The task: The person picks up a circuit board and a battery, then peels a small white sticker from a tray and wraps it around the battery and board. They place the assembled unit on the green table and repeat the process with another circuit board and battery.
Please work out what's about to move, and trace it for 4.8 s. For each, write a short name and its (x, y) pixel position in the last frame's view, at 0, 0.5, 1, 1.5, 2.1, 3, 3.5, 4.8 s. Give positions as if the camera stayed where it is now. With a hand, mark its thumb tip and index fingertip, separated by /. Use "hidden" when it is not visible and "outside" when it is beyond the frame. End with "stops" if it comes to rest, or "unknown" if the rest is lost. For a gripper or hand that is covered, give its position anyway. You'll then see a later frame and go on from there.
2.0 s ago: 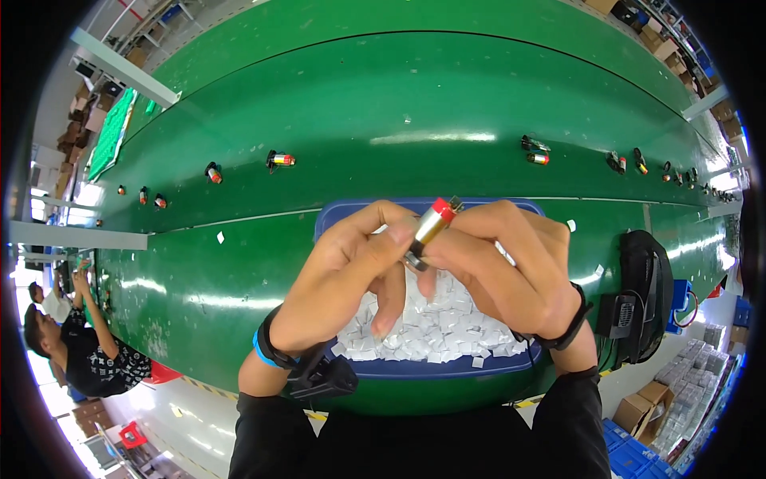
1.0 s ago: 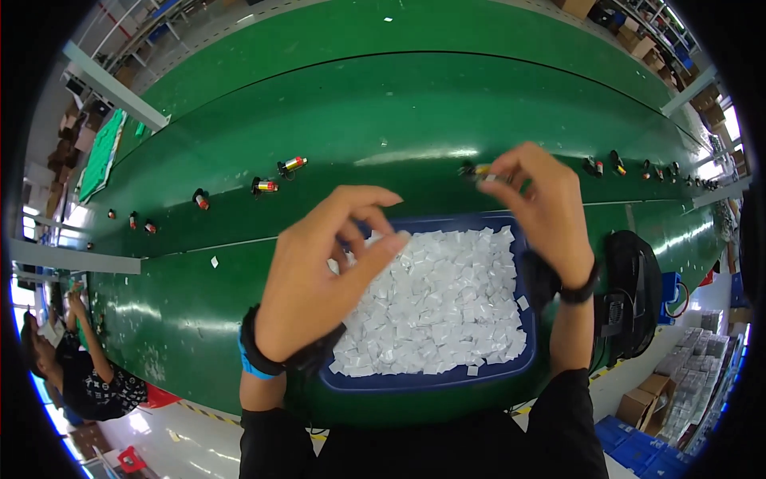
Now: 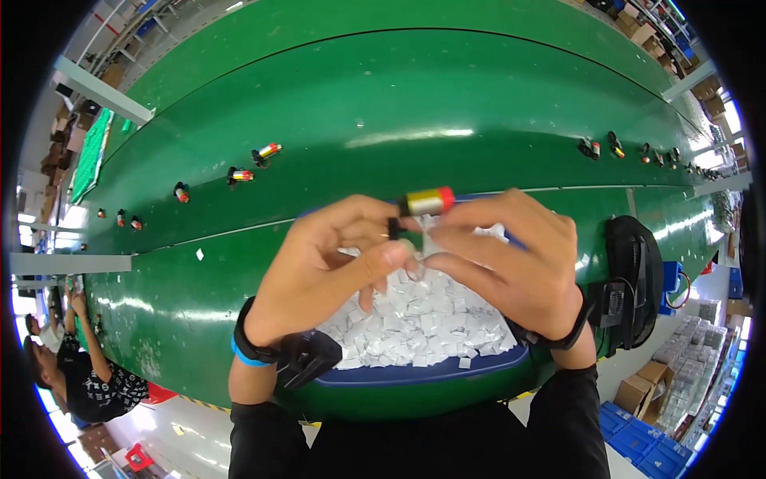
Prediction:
battery and circuit board unit with red end: (421, 207) (428, 216) (437, 218) (423, 239) (464, 237) (460, 243) (469, 237) (490, 240)
left hand: (410, 262)/(412, 235) (420, 265)/(408, 231) (411, 257)/(403, 209) (418, 250)/(425, 216) (439, 263)/(437, 206) (438, 259)/(443, 208) (440, 251)/(445, 208) (481, 265)/(480, 231)
right hand: (459, 252)/(459, 239) (454, 237)/(461, 226) (471, 241)/(481, 216) (456, 258)/(459, 251) (474, 250)/(485, 225) (477, 268)/(485, 242) (495, 257)/(501, 230) (520, 271)/(517, 235)

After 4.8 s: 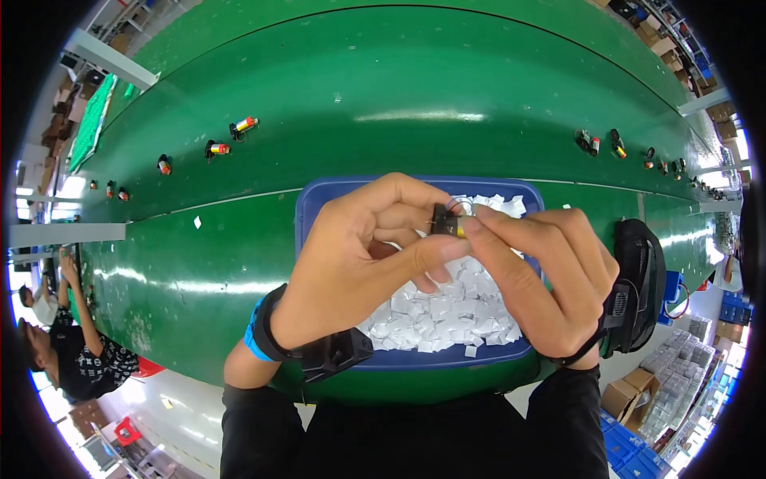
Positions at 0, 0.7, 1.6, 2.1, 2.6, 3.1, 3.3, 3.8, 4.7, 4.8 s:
battery and circuit board unit with red end: (454, 223) (465, 224) (489, 224) (498, 232) (517, 228) (501, 229) (523, 224) (533, 230) (529, 263) (526, 246)
left hand: (448, 250)/(451, 213) (461, 245)/(463, 185) (482, 254)/(490, 190) (491, 253)/(502, 196) (491, 232)/(502, 175) (495, 234)/(506, 180) (511, 258)/(526, 189) (515, 254)/(528, 195) (520, 270)/(549, 215) (524, 271)/(544, 213)
right hand: (492, 261)/(488, 221) (498, 254)/(530, 214) (531, 243)/(574, 241) (527, 239)/(529, 207) (551, 240)/(542, 227) (530, 244)/(530, 214) (548, 234)/(548, 201) (558, 243)/(557, 208) (556, 273)/(557, 246) (552, 275)/(556, 245)

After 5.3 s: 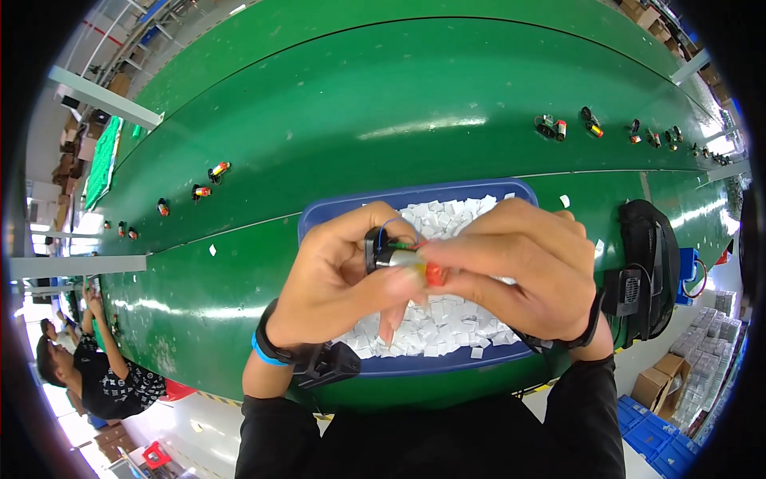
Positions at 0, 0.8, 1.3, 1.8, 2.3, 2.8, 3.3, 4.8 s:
battery and circuit board unit with red end: (406, 259) (276, 174) (269, 173) stops
battery and circuit board unit with red end: (552, 128) (544, 126) (553, 135) (434, 201) (433, 192) (430, 204) (444, 226) (442, 227)
left hand: (411, 269)/(418, 244) (280, 163)/(272, 170) (319, 164)/(314, 148) (392, 218)/(407, 225) (415, 235)/(413, 194) (416, 231)/(410, 213) (420, 230)/(414, 209) (438, 250)/(449, 207)
right hand: (429, 286)/(434, 249) (544, 117)/(546, 106) (539, 124)/(552, 127) (443, 243)/(455, 241) (464, 228)/(467, 220) (483, 216)/(490, 197) (454, 241)/(456, 210) (479, 246)/(475, 231)

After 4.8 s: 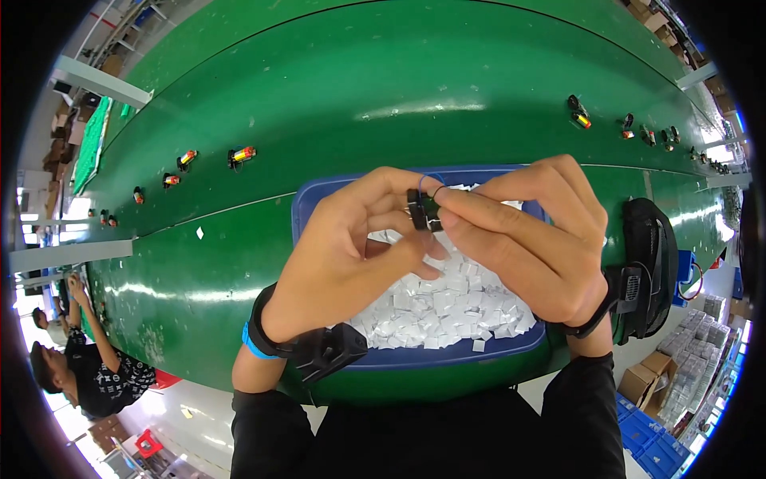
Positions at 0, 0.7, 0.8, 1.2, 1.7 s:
left hand: (425, 235)/(438, 190) (429, 230)/(423, 171) (428, 231)/(426, 180) (428, 224)/(435, 189) (437, 243)/(443, 209)
right hand: (469, 232)/(466, 216) (456, 236)/(465, 205) (457, 234)/(460, 206) (451, 233)/(448, 222) (448, 244)/(453, 210)

